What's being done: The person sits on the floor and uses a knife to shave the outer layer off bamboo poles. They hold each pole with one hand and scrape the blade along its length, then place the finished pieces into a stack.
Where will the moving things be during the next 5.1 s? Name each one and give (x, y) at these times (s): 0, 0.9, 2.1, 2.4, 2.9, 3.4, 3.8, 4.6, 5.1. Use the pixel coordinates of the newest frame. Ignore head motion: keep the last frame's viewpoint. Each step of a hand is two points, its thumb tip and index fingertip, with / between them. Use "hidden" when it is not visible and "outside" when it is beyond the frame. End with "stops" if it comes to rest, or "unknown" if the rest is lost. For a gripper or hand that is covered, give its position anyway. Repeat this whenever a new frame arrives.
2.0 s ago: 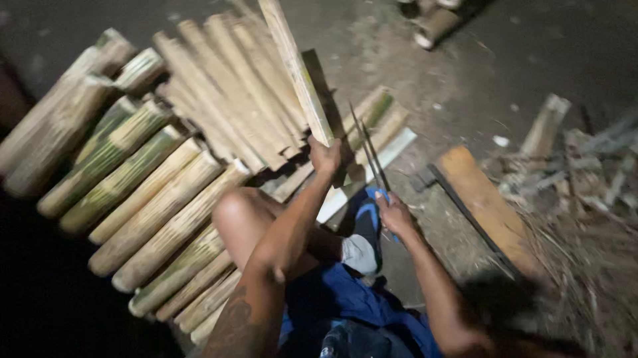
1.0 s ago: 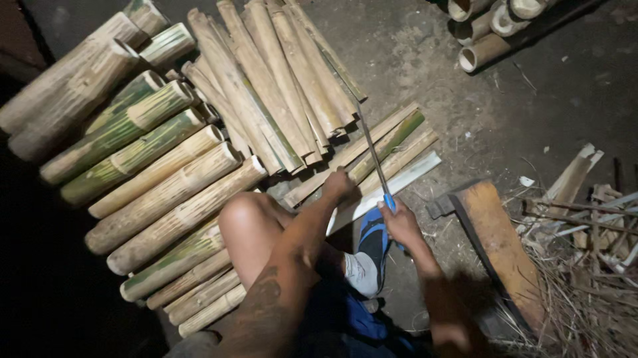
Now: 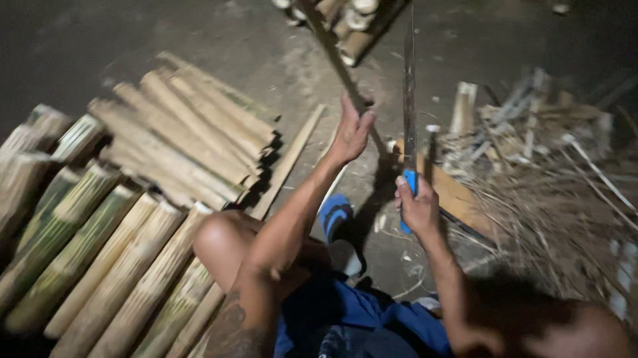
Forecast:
blue-handled knife: (410, 119) outside (636, 166) outside outside outside (532, 165) (454, 183) (469, 173)
green-tipped bamboo slat: (337, 62) (552, 166) (566, 176) (572, 180) (572, 175) (583, 159) (538, 157) (557, 144) (531, 100)
left hand: (373, 113)/(358, 86) (542, 198)/(589, 138) (558, 198)/(599, 152) (561, 203)/(602, 157) (564, 200)/(598, 151) unknown
right hand: (400, 179)/(400, 181) (599, 241)/(608, 222) (605, 245)/(633, 230) (611, 250)/outside (634, 248)/outside outside (538, 212)/(552, 200) (449, 205)/(456, 201) (464, 196)/(464, 196)

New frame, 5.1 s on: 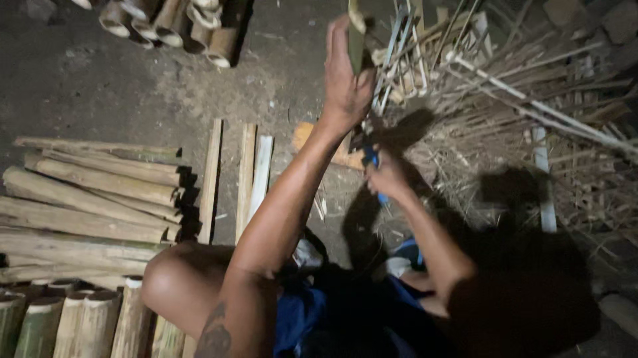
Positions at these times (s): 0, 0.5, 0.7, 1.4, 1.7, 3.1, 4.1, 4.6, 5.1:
blue-handled knife: (363, 139) (353, 144) (347, 142) (350, 151) (357, 143) (360, 151) (345, 143) stops
green-tipped bamboo slat: (357, 60) (343, 57) (306, 74) (313, 75) (331, 61) (321, 106) (307, 103) (311, 101) (312, 95)
left hand: (362, 61)/(356, 13) (348, 69)/(337, 30) (322, 74)/(305, 35) (331, 73)/(317, 42) (344, 70)/(329, 34) (316, 81)/(316, 78) (293, 73)/(301, 68) (305, 83)/(249, 53) (313, 75)/(267, 50)
right hand: (369, 162)/(369, 162) (361, 183)/(363, 181) (361, 180)/(361, 177) (364, 178)/(369, 168) (360, 159)/(367, 149) (377, 189)/(367, 194) (354, 181)/(354, 186) (363, 185)/(362, 197) (355, 179)/(355, 181)

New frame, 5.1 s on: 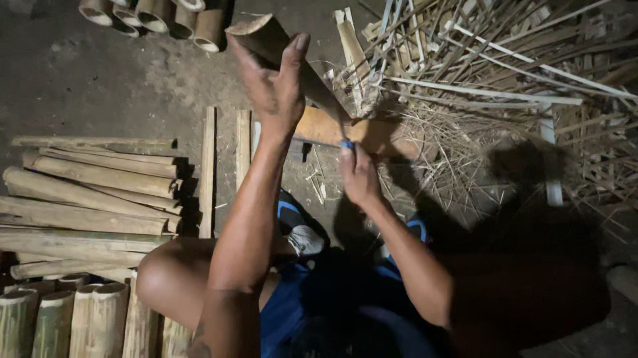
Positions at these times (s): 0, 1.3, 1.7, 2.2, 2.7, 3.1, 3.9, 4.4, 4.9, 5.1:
blue-handled knife: (341, 124) (375, 162) (363, 154) (337, 130) (354, 136) (353, 152) (352, 139) (346, 127) (362, 140) (351, 147)
green-tipped bamboo slat: (297, 72) (316, 77) (319, 66) (293, 72) (279, 95) (279, 100) (290, 71) (272, 64) (260, 71) (242, 63)
left hand: (296, 49)/(247, 23) (294, 53)/(282, 35) (323, 86)/(315, 72) (268, 31)/(277, 9) (251, 57)/(260, 60) (243, 67)/(259, 68) (292, 51)/(235, 21) (281, 50)/(239, 37) (292, 85)/(268, 69) (265, 79)/(253, 67)
right hand: (350, 159)/(351, 162) (375, 174)/(372, 187) (371, 175)/(368, 190) (355, 164)/(353, 175) (367, 166)/(365, 171) (362, 178)/(360, 177) (360, 164)/(361, 167) (351, 157)/(353, 161) (368, 168)/(368, 185) (361, 167)/(362, 180)

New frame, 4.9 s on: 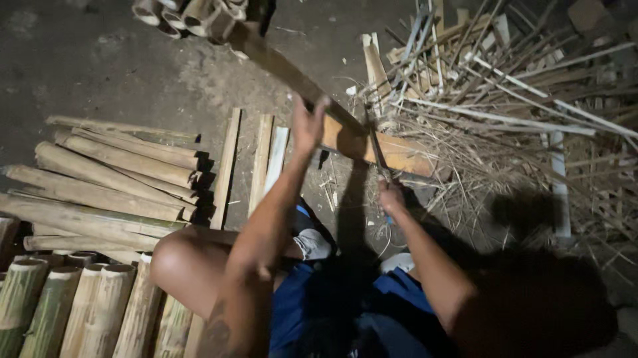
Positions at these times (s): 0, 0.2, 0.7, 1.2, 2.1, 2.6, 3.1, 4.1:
blue-handled knife: (378, 154) (367, 160) (302, 173) (260, 190) (256, 204) (245, 183) (322, 113) (490, 115)
green-tipped bamboo slat: (297, 80) (283, 71) (191, 124) (141, 191) (94, 228) stops
tan bamboo slat: (226, 169) (226, 169) (226, 169) (226, 169) (218, 200) (205, 172) (245, 70) (438, 118)
left hand: (323, 95)/(302, 79) (298, 87)/(288, 76) (225, 136)/(200, 134) (208, 199)/(185, 207) (233, 218)/(226, 216) (233, 200)/(218, 199) (280, 95)/(244, 77) (443, 151)/(449, 89)
right hand: (381, 181)/(380, 198) (375, 179)/(375, 192) (321, 188)/(323, 201) (280, 204)/(289, 216) (272, 226)/(284, 229) (268, 214)/(279, 217) (334, 168)/(338, 172) (478, 188)/(485, 150)

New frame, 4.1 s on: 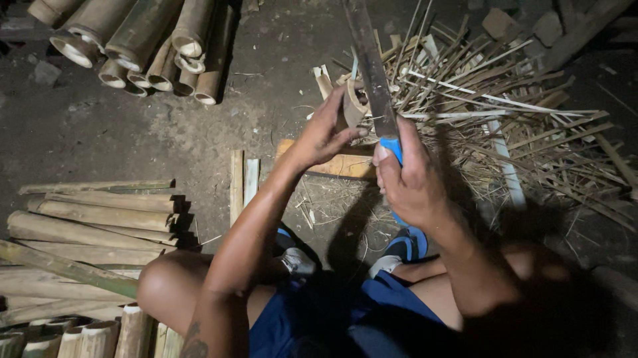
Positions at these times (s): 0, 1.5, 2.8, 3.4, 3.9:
blue-handled knife: (377, 89) (374, 81) (360, 95) (334, 128) (319, 136)
tan bamboo slat: (356, 107) (361, 106) (339, 107) (327, 99) (284, 86)
left hand: (366, 133)/(355, 81) (362, 131)/(352, 83) (297, 8)/(282, 18) (297, 77)/(297, 77) (275, 78)/(285, 81)
right hand: (385, 151)/(383, 119) (392, 146)/(404, 130) (383, 141)/(395, 133) (359, 157)/(365, 148) (344, 161)/(350, 154)

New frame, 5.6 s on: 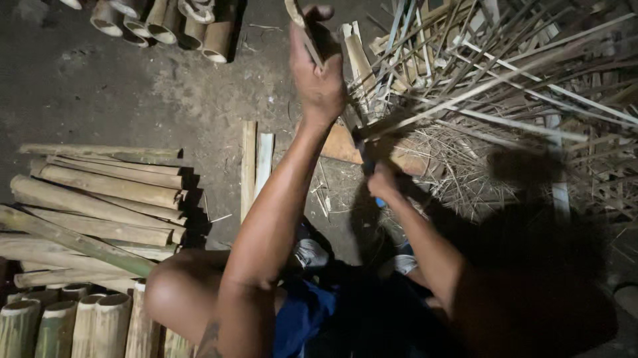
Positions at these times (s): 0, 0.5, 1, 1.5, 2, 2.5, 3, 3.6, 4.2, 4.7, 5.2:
blue-handled knife: (359, 141) (357, 135) (357, 139) (432, 144) (434, 139) (367, 139) (357, 128) (344, 141) (357, 141) (355, 134) (360, 137)
tan bamboo slat: (317, 55) (334, 44) (325, 41) (317, 60) (396, 70) (336, 103) (321, 87) (305, 92) (308, 92) (314, 79) (325, 76)
left hand: (333, 39)/(319, 12) (347, 26)/outside (336, 32)/outside (331, 36)/outside (411, 39)/(405, 23) (327, 75)/(320, 64) (303, 64)/(299, 59) (277, 66)/(275, 55) (298, 65)/(255, 40) (300, 48)/(250, 26) (326, 41)/(281, 9)
right hand: (369, 168)/(371, 161) (366, 158)/(371, 150) (365, 164)/(374, 158) (433, 175)/(441, 172) (423, 171)/(439, 160) (382, 175)/(372, 191) (376, 169)/(376, 170) (357, 173)/(357, 173) (369, 174)/(369, 185) (364, 172)/(365, 167) (374, 176)/(374, 179)

